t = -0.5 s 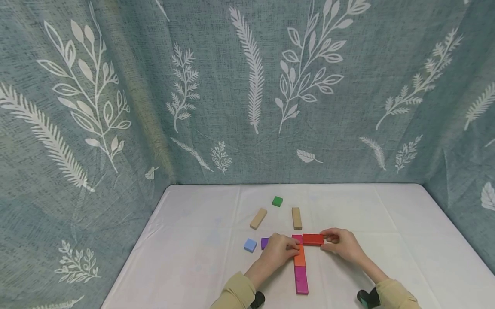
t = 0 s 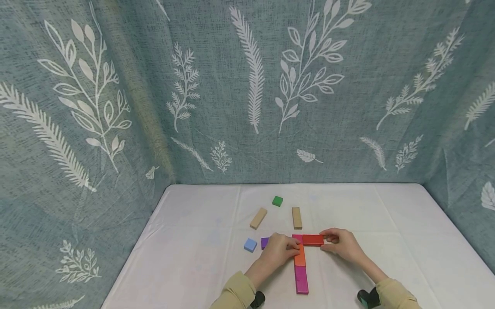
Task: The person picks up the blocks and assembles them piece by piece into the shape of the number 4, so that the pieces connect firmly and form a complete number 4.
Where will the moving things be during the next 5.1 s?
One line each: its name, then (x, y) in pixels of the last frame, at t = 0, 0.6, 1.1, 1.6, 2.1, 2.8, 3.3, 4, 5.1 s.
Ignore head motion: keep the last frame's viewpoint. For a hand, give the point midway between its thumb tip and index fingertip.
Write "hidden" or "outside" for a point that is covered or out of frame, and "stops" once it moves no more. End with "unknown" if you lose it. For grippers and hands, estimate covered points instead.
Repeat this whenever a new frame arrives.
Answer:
right hand: (308, 237) (308, 238) (308, 238) (307, 237) (307, 236) (309, 227) (304, 225) (301, 215) (294, 210)

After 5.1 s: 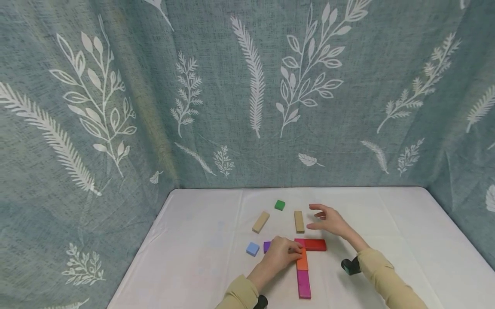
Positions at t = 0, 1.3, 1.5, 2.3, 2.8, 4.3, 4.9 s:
plain wooden rectangular block: (299, 221) (299, 221) (299, 221) (299, 222) (300, 220) (302, 198) (303, 201)
right hand: (296, 214) (289, 220) (289, 219) (289, 220) (289, 219) (292, 197) (293, 200)

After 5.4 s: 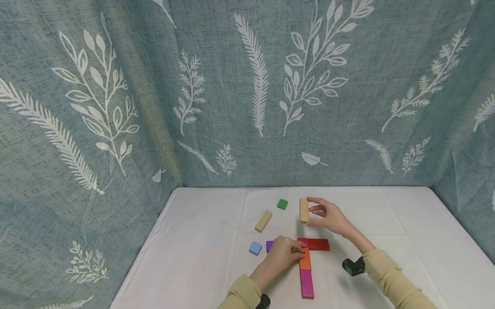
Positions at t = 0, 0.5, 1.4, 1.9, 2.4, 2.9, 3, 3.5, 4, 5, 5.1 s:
plain wooden rectangular block: (304, 210) (302, 222) (301, 226) stops
right hand: (295, 209) (293, 219) (291, 224) (291, 225) (290, 225) (291, 225) (291, 225) (294, 220) (296, 216) (294, 226) (295, 227)

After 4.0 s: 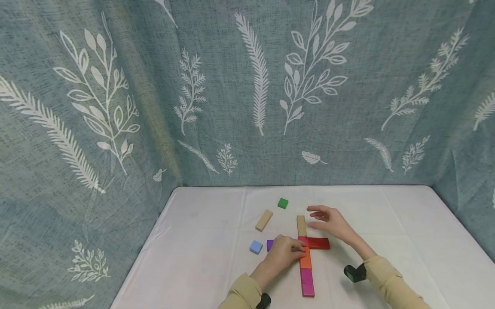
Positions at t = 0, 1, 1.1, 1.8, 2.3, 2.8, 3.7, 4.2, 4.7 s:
left hand: (295, 250) (295, 249) (295, 249) (295, 249) (295, 249) (295, 248) (267, 221) (265, 230) (263, 240)
right hand: (296, 214) (295, 224) (295, 225) (293, 235) stops

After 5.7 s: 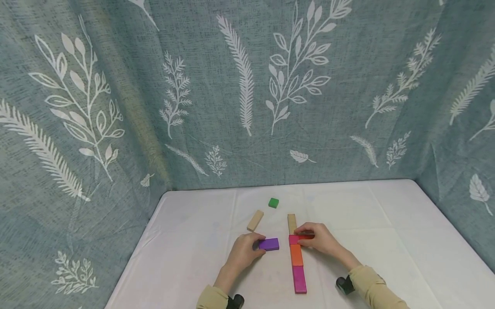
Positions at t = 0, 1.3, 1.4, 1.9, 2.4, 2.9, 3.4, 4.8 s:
purple rectangular block: (268, 245) (272, 226) (272, 224) (274, 221) (277, 224) (279, 232) (279, 239) (280, 240)
left hand: (255, 241) (257, 224) (257, 222) (260, 219) (263, 221) (264, 228) (264, 234) (266, 237)

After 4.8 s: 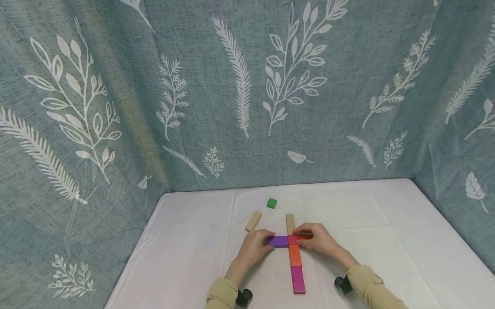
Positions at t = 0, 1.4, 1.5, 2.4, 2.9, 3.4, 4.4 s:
left hand: (264, 238) (263, 234) (262, 232) (245, 220) (238, 225) (235, 234) (238, 244)

